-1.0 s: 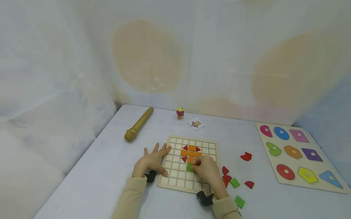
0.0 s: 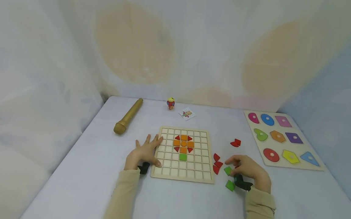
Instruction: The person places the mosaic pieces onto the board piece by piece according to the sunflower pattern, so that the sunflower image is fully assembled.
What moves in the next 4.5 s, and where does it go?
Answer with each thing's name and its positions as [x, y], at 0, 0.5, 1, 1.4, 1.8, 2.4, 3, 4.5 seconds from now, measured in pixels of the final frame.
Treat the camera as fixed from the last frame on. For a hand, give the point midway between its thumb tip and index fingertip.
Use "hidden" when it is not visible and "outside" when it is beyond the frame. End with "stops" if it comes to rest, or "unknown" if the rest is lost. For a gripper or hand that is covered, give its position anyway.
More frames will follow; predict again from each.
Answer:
green square mosaic tile: [228, 170] [221, 155] [186, 160] [183, 164] stops
green square mosaic tile: [230, 186] [230, 186] [230, 186] [230, 186] [230, 186] [230, 186] [230, 180] [197, 160]
right hand: [228, 168] [224, 157] [192, 159] [186, 165] [189, 161] [228, 167] [227, 180] [198, 159]

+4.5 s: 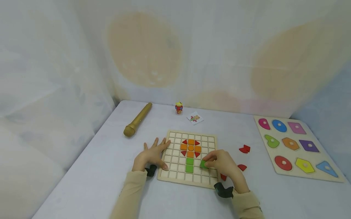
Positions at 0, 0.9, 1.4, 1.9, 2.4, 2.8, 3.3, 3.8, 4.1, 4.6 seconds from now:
green square mosaic tile: [203, 164] [188, 177] stops
red quarter-circle mosaic tile: [222, 160] [222, 160] [222, 160] [222, 160] [222, 161] [222, 158] [197, 161] stops
right hand: [205, 163] [188, 178] [198, 163] [221, 159] [224, 163] [223, 157] [198, 161] [197, 162] [197, 159] [218, 147]

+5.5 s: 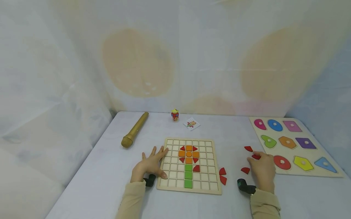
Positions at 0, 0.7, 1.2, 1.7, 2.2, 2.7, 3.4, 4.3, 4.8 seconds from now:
red quarter-circle mosaic tile: [256, 157] [241, 159] [204, 169] stops
red quarter-circle mosaic tile: [248, 148] [248, 148] [248, 148] [248, 148] [248, 148] [249, 149] [247, 155] [210, 168] [196, 176]
right hand: [251, 156] [242, 158] [206, 167] [205, 166] [220, 153] [247, 149] [246, 156] [212, 167] [198, 175]

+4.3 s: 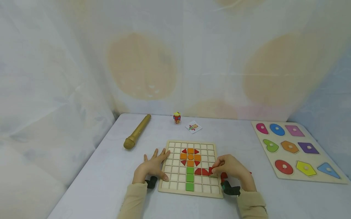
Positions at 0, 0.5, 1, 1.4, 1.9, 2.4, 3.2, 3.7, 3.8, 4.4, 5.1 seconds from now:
red quarter-circle mosaic tile: [211, 170] [197, 179] stops
red quarter-circle mosaic tile: [224, 176] [224, 176] [224, 176] [224, 176] [223, 173] [223, 165] [190, 161] [190, 165] [189, 166] [182, 171] [182, 170]
right hand: [214, 170] [199, 178] [205, 172] [222, 172] [223, 174] [225, 165] [190, 158] [189, 160] [188, 159] [180, 168] [221, 156]

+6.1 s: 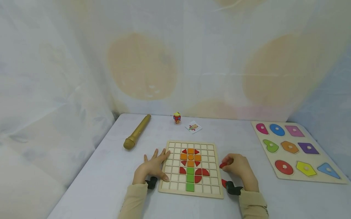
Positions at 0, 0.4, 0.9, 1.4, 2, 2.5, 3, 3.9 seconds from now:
red quarter-circle mosaic tile: [223, 165] [216, 160] [178, 167] [176, 170] stops
red quarter-circle mosaic tile: [224, 183] [224, 183] [224, 183] [224, 183] [225, 183] [224, 165] [221, 164] hidden
right hand: [226, 167] [217, 160] [179, 165] [178, 168] [226, 176] [226, 166] [224, 166] unknown

